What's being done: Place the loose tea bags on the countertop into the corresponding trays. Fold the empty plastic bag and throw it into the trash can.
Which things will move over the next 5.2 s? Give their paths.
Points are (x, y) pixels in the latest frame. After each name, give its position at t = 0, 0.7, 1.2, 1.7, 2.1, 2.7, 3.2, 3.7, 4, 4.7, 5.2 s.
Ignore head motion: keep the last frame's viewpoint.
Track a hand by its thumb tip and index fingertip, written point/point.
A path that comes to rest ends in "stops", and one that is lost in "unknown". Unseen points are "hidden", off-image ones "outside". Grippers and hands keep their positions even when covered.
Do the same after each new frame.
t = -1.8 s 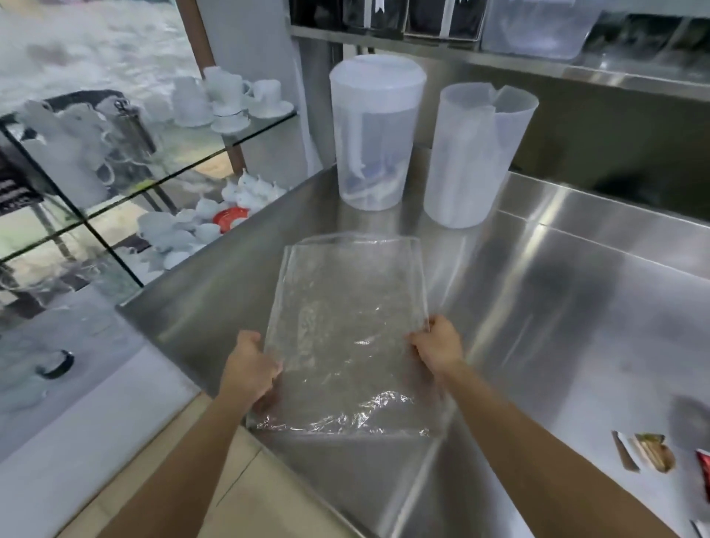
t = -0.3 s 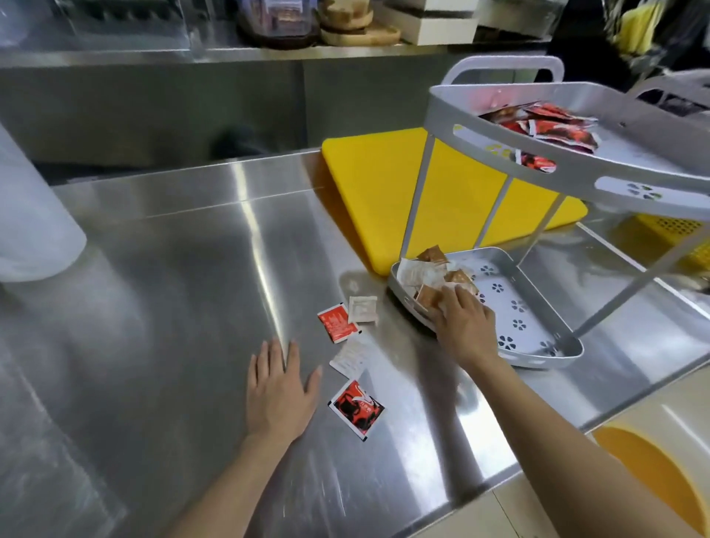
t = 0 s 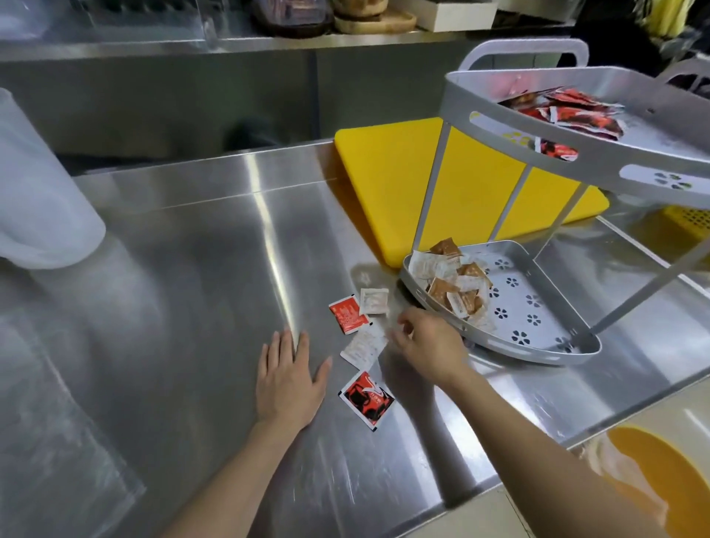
clear plastic bag: (50, 444) (50, 444) (50, 444) (50, 444) (50, 444) (50, 444) (50, 444) (50, 444) (50, 444) (50, 444) outside
red and black tea bag: (367, 398) (352, 325) (341, 327) (336, 217) (548, 102) hidden hidden hidden hidden hidden hidden
white tea bag: (364, 348) (364, 348) (364, 348) (364, 348) (364, 348) (364, 348) (361, 326) (375, 317) (449, 275) (457, 281) (457, 281)
white tea bag: (374, 301) (374, 301) (374, 301) (374, 301) (374, 301) (374, 301) (374, 301) (379, 306) (462, 264) hidden hidden
left hand: (326, 353)/(301, 325) (305, 344)/(284, 318) (304, 344)/(287, 320) (333, 342)/(308, 322) (332, 336)/(310, 312) (332, 338)/(311, 309) (333, 336)/(312, 310) (332, 338)/(311, 310) (331, 340)/(312, 313) (165, 368)/(152, 347) outside
right hand: (391, 329)/(400, 325) (347, 319)/(359, 318) (334, 328)/(350, 305) (329, 220)/(353, 220) (546, 83)/(583, 104) (368, 358)/(356, 328) (360, 331)/(360, 315) (370, 315)/(377, 300) (442, 269)/(469, 255) (225, 345)/(230, 342) (56, 441)/(74, 424)

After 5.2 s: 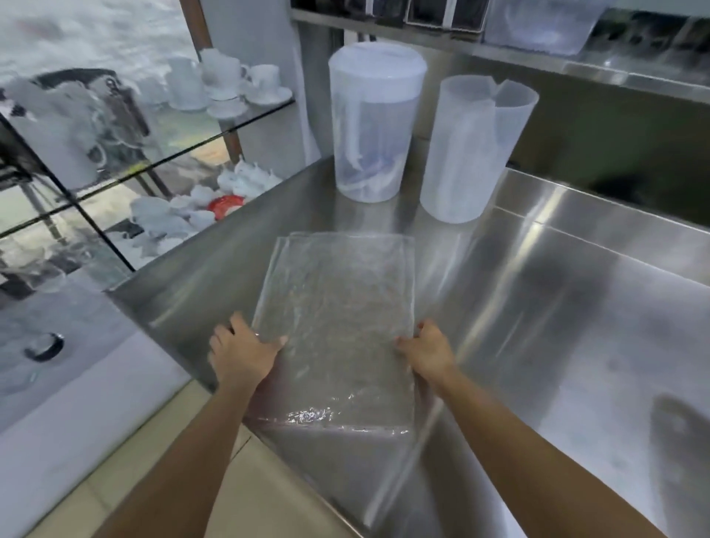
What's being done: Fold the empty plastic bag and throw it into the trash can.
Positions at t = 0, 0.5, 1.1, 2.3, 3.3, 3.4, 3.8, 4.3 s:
clear plastic bag: (336, 333) (432, 379) (546, 422) outside hidden hidden hidden hidden
left hand: (286, 341)/(241, 328) (333, 360)/(332, 350) (394, 366)/(392, 357) (460, 336)/(473, 338) (576, 364)/outside (615, 368)/outside (507, 293)/(552, 323) (561, 383)/(548, 376)
right hand: (395, 337)/(403, 335) (467, 371)/(471, 383) (519, 374)/(526, 408) (667, 424)/(657, 405) (705, 444)/(704, 369) (698, 467)/(671, 412) outside (681, 434)/(698, 427)

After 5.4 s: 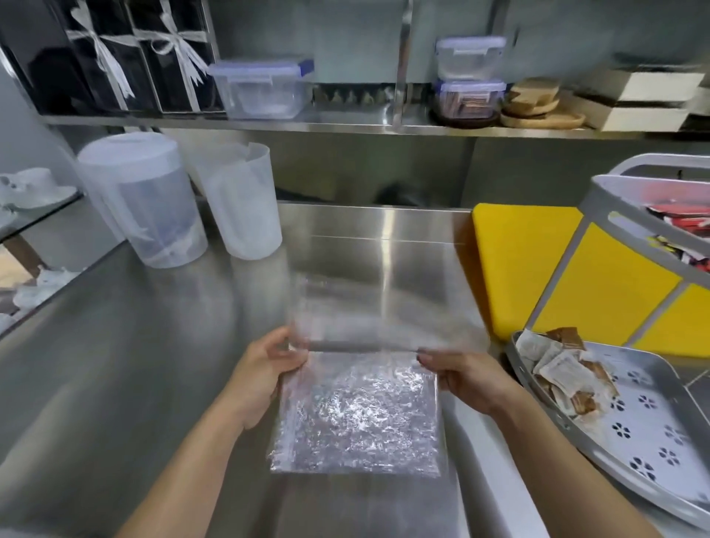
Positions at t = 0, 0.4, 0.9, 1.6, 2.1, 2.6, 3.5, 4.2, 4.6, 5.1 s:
clear plastic bag: (364, 388) (383, 406) (379, 393) (377, 350) (362, 356) (344, 378) (523, 536) outside outside outside
left hand: (306, 357)/(312, 344) (296, 341)/(307, 345) (344, 354)/(353, 343) (348, 340)/(361, 343) (323, 354)/(331, 340) (336, 387)/(333, 365) (491, 524)/(480, 467) outside outside outside
right hand: (419, 362)/(412, 353) (451, 371)/(439, 366) (425, 389)/(409, 333) (407, 348)/(404, 338) (400, 362)/(396, 346) (371, 382)/(379, 391) outside/(572, 520) outside outside outside

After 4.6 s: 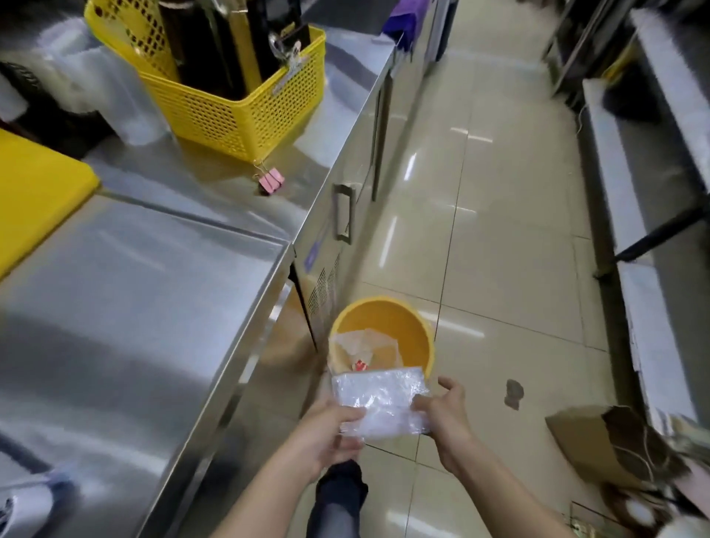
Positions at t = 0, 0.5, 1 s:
clear plastic bag: (380, 403) (368, 358) (367, 365)
left hand: (366, 415)/(359, 405) (360, 361)/(356, 358) (358, 376)/(346, 368)
right hand: (413, 403)/(435, 376) (386, 367)/(384, 366) (374, 381)/(383, 362)

